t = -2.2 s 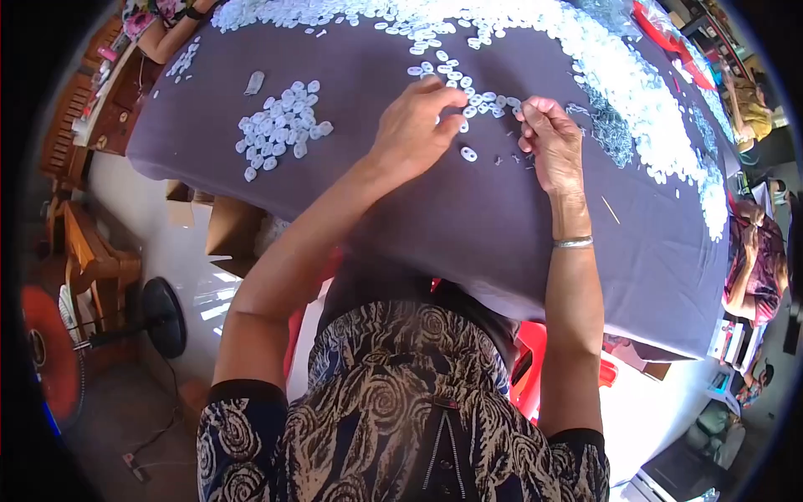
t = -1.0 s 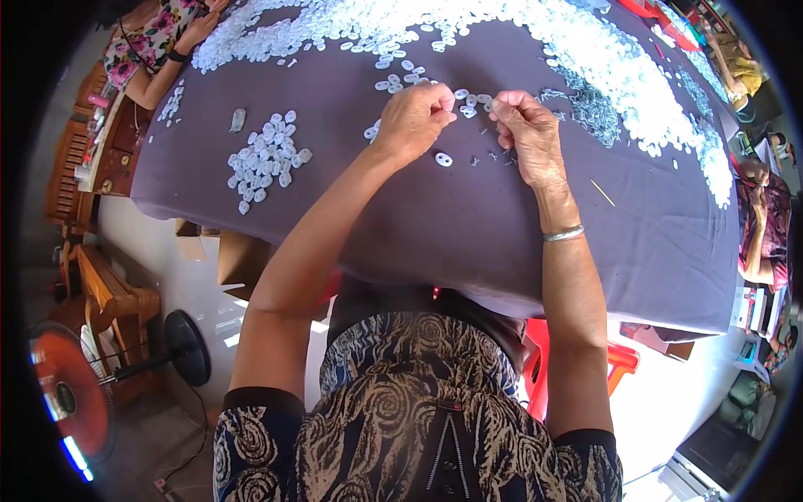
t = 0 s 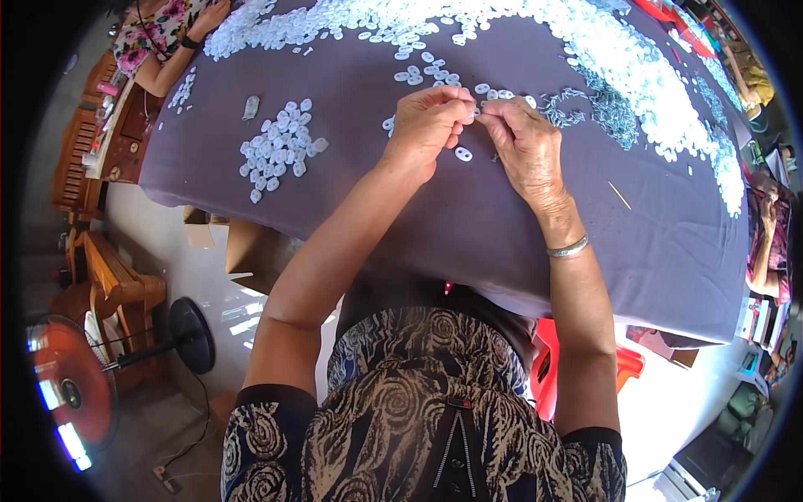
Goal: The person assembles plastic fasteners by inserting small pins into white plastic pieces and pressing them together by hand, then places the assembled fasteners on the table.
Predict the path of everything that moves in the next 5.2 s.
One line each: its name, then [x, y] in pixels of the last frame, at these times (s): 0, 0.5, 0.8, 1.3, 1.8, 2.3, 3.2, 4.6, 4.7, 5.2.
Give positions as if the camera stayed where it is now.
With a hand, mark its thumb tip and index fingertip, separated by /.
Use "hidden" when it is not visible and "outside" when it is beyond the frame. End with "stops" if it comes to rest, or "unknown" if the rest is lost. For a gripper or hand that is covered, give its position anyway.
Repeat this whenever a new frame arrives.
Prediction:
white oval plastic fastener base: [474, 110] [461, 120] [469, 131] [463, 149] [464, 153] [463, 154] [462, 154] [447, 144] [455, 149] [461, 158]
white two-hole plastic cap: [463, 153] [463, 153] [463, 153] hidden hidden hidden hidden [471, 140] stops
small metal pin: [479, 112] [468, 120] [466, 130] [463, 146] [465, 149] [464, 151] [461, 151] hidden hidden hidden
left hand: [473, 106]/[474, 101] [465, 111]/[468, 110] [462, 126]/[462, 109] [459, 151]/[459, 129] [460, 160]/[455, 130] [461, 159]/[453, 131] [460, 158]/[442, 130] [445, 147]/[432, 125] [452, 151]/[440, 130] [459, 163]/[452, 135]
right hand: [486, 117]/[490, 108] [479, 123]/[477, 114] [479, 128]/[474, 132] [470, 146]/[468, 152] [469, 135]/[466, 142] [466, 136]/[463, 143] [462, 141]/[469, 147] [481, 140]/[475, 131] [481, 133]/[473, 126] [475, 134]/[465, 131]

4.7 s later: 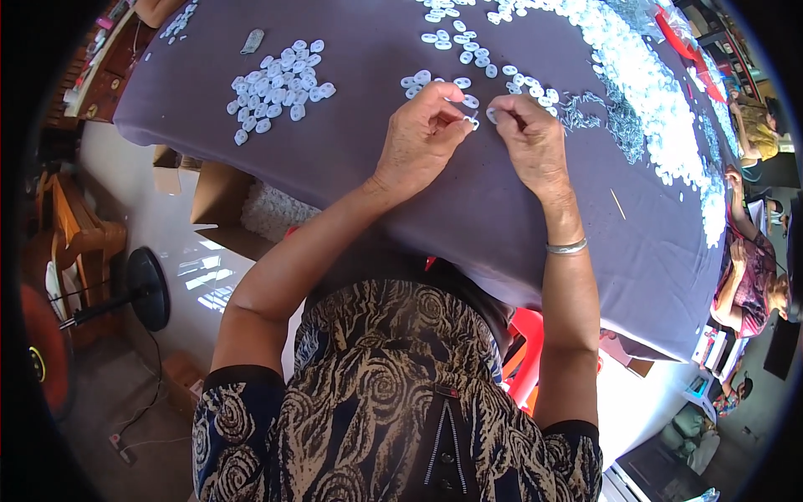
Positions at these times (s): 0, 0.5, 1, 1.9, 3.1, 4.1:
white two-hole plastic cap: [492, 114] [490, 115] [484, 123] [481, 123] [477, 136] hidden
left hand: [469, 124]/[460, 100] [473, 137]/[473, 108] [475, 137]/[475, 110] [471, 131]/[470, 106] [466, 126]/[477, 107] [473, 125]/[481, 133]
right hand: [500, 113]/[494, 104] [496, 113]/[486, 107] [492, 121]/[483, 114] [477, 139]/[474, 110] [453, 146]/[477, 138] [439, 151]/[436, 145]

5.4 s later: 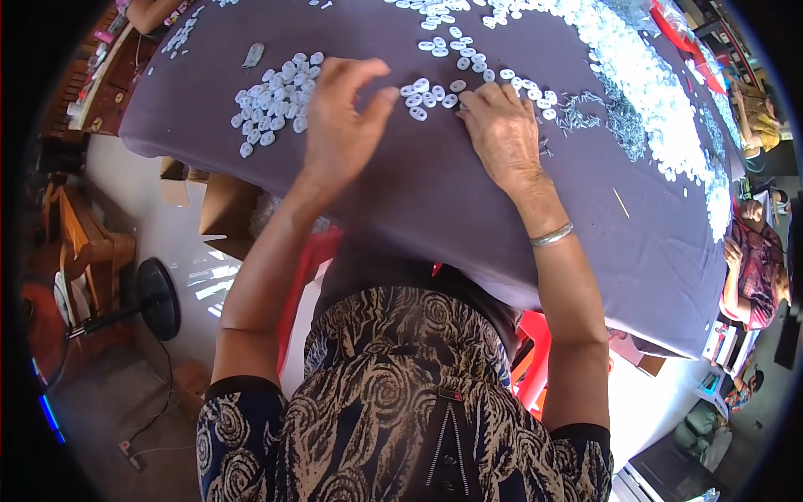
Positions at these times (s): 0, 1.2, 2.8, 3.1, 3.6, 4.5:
white two-hole plastic cap: [463, 108] [477, 149] stops
white oval plastic piece: [418, 113] hidden [425, 120] [428, 123] [432, 129] hidden
left hand: [392, 93]/[386, 71] [439, 102]/[440, 96] [433, 125]/[437, 113] [437, 125]/[435, 115] [443, 109]/[440, 92] [496, 108]/[489, 102]
right hand: [469, 113]/[466, 98] [536, 103]/[537, 101] [525, 103]/[520, 101] [527, 101]/[523, 100] [559, 92]/[556, 91] [558, 89]/[553, 90]

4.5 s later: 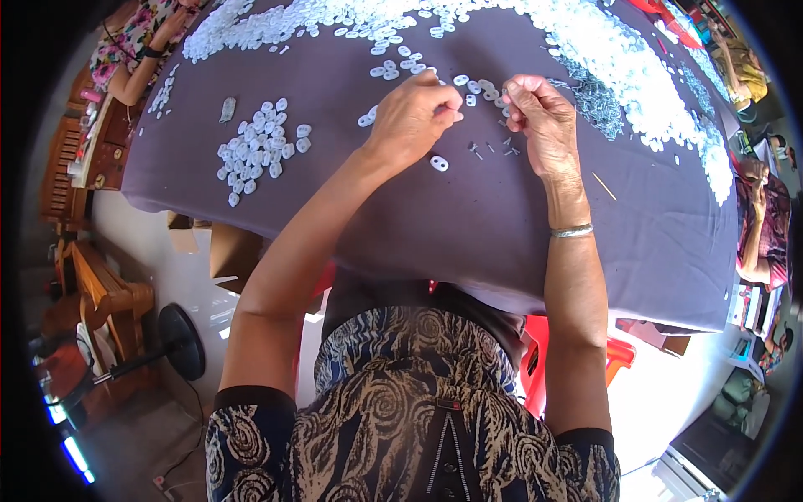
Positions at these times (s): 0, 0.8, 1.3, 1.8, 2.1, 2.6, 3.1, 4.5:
white oval plastic fastener base: [457, 113] [436, 121] [448, 129] [446, 140] [446, 142] [446, 146] [446, 148] [437, 142]
small metal pin: hidden hidden [454, 130] [452, 137] [451, 138] [449, 140] hidden [435, 138]
left hand: [457, 118]/[448, 114] [435, 118]/[436, 110] [441, 129]/[445, 120] [446, 143]/[450, 135] [444, 146]/[448, 137] [444, 151]/[439, 124] [444, 152]/[433, 115] [438, 148]/[420, 107]
right hand: [512, 85]/[508, 87] [456, 123]/[453, 124] [459, 127]/[455, 131] [461, 139]/[457, 144] [463, 127]/[461, 130] [451, 129]/[448, 130] unknown

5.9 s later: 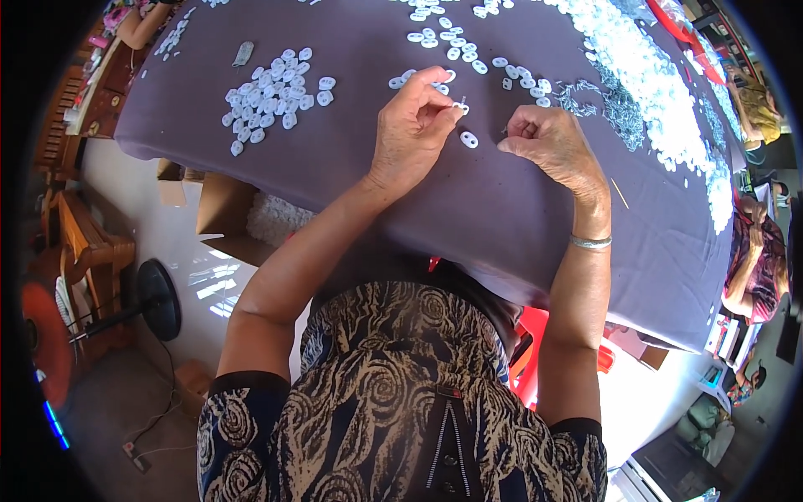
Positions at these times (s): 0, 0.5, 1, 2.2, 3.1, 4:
white two-hole plastic cap: [469, 139] [467, 139] [487, 126] [487, 108] [484, 114] [478, 121]
white oval plastic fastener base: [462, 109] [457, 100] [453, 97] [477, 127] [480, 133] [476, 127]
small metal pin: [463, 100] [458, 93] [455, 90] [481, 120] [482, 126] hidden
left hand: [460, 113]/[452, 80] [454, 106]/[444, 73] [450, 102]/[443, 70] [474, 130]/[474, 94] stops
right hand: [510, 142]/[517, 141] [472, 141]/[478, 131] [486, 134]/[485, 124] [492, 114]/[490, 110] [495, 114]/[486, 112] [476, 139]/[479, 123]

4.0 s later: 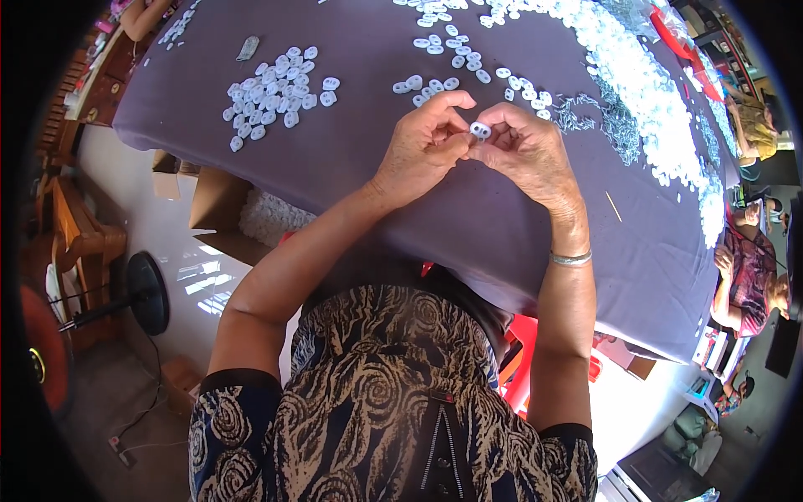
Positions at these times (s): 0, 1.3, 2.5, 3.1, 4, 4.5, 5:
left hand: [472, 138]/[477, 106] [470, 131]/[473, 108] [474, 123]/[475, 128] [474, 102]/[480, 112] [368, 68]/[366, 55] [455, 107]/[461, 84] [448, 103]/[453, 97]
right hand: [476, 148]/[480, 131] [462, 145]/[479, 125] [446, 161]/[442, 154] [449, 145]/[454, 138] [544, 91]/[524, 101] [573, 91]/[557, 102] [523, 97]/[525, 89]

